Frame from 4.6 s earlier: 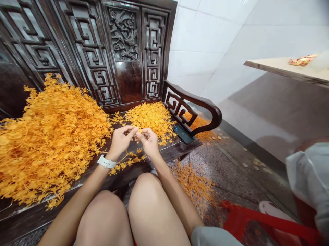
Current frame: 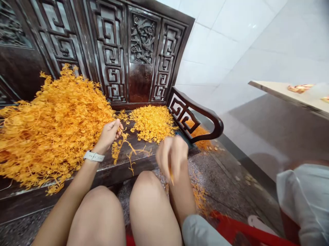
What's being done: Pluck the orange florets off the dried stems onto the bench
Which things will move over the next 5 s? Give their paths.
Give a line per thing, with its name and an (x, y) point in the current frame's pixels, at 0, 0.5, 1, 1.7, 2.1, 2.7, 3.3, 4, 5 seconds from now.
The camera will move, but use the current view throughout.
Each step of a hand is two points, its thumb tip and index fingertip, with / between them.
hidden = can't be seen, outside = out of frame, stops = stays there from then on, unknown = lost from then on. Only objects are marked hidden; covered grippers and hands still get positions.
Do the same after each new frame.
dried stem with orange florets: (126, 143) (134, 144) (140, 145) (138, 136) (135, 137) (137, 139) (136, 144) (129, 132) (126, 142)
left hand: (121, 119)/(121, 129) (140, 133)/(139, 130) (138, 127)/(139, 125) (133, 121)/(133, 119) (132, 119)/(132, 118) (136, 123)/(131, 124) (137, 127)/(131, 124) (129, 120)/(128, 122) (130, 122)/(128, 127)
right hand: (155, 133)/(154, 139) (144, 121)/(142, 122) (144, 124)/(145, 129) (142, 124)/(142, 124) (134, 130)/(133, 128) (134, 126)/(137, 127) (137, 127)/(139, 128) (155, 113)/(146, 114) (165, 179)/(160, 165)

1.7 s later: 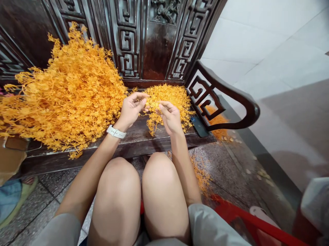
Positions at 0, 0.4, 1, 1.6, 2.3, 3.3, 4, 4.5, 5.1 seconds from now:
dried stem with orange florets: (153, 118) (150, 118) (152, 120) (150, 126) (144, 112) (139, 123) (146, 127) (138, 127) (151, 123)
left hand: (149, 99)/(148, 97) (148, 96)/(148, 96) (152, 102)/(147, 103) (153, 107)/(146, 102) (145, 98)/(143, 100) (146, 101)/(142, 107) (159, 113)/(146, 120) (146, 106)/(144, 112) (151, 102)/(152, 105)
right hand: (159, 104)/(159, 104) (150, 110)/(148, 108) (151, 106)/(152, 107) (154, 106)/(155, 108) (177, 91)/(164, 92) (183, 167)/(177, 151) (153, 107)/(154, 106) (210, 170)/(190, 157) (160, 107)/(155, 106)

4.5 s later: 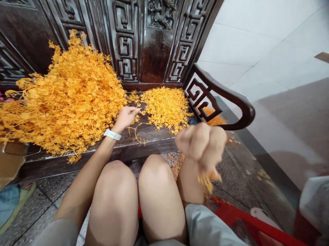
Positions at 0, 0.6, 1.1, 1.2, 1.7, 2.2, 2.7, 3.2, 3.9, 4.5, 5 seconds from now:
dried stem with orange florets: (136, 130) (149, 126) (153, 122) (154, 122) (150, 122) (145, 119) (153, 112) (154, 113) (140, 127) (143, 118) (144, 118)
left hand: (144, 108)/(142, 115) (148, 105)/(150, 108) (135, 94)/(146, 96) (153, 109)/(154, 107) (141, 97)/(141, 106) (141, 96)/(140, 100) (148, 101)/(152, 99) (158, 112)/(152, 110) (154, 106)/(147, 108) (148, 102)/(143, 105) (152, 106)/(146, 108)
right hand: (204, 171)/(187, 158) (157, 110)/(152, 108) (155, 107)/(152, 106) (156, 107)/(154, 104) (154, 115)/(152, 111) (145, 118)/(151, 104) (173, 101)/(158, 110) (157, 106)/(160, 105) (151, 108)/(154, 102) (146, 110)/(152, 103) (153, 108)/(157, 111)

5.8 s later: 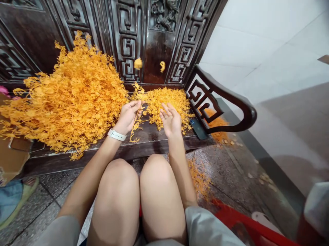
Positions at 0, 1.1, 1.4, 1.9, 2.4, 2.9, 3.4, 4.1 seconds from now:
dried stem with orange florets: (137, 115) (140, 131) (139, 133) (151, 131) (150, 131) (139, 130) (138, 135) (140, 132)
left hand: (143, 102)/(143, 103) (155, 113)/(153, 110) (157, 112)/(153, 110) (153, 118)/(150, 111) (151, 112)/(142, 110) (147, 110)/(150, 103) (155, 115)/(156, 116) (148, 113)/(150, 116)
right hand: (168, 104)/(166, 101) (156, 107)/(156, 111) (154, 109)/(157, 113) (156, 117)/(162, 114) (179, 113)/(186, 110) (180, 106)/(180, 107) (160, 107)/(160, 107) (193, 107)/(180, 110)

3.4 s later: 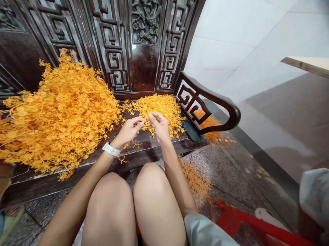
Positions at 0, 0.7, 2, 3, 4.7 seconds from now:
dried stem with orange florets: (130, 144) (132, 141) (132, 129) (130, 139) hidden
left hand: (145, 123)/(147, 123) (138, 121)/(140, 124) (125, 112)/(120, 109) (128, 112)/(128, 114) (131, 137)/(133, 133)
right hand: (149, 115)/(150, 114) (179, 112)/(167, 116) (133, 128)/(139, 135) unknown

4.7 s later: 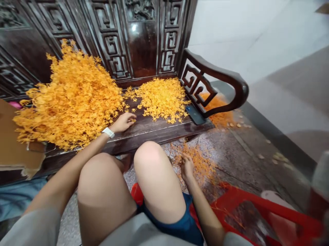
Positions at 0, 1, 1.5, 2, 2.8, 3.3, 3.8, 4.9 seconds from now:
dried stem with orange florets: hidden hidden hidden (119, 108) (123, 94) (135, 94) (155, 76) (153, 89)
left hand: (134, 121)/(136, 117) (112, 112)/(114, 108) (115, 105)/(109, 96) (115, 108)/(105, 96) (109, 109)/(98, 95) (99, 111)/(91, 97) (102, 111)/(95, 99) (146, 77)/(139, 77)

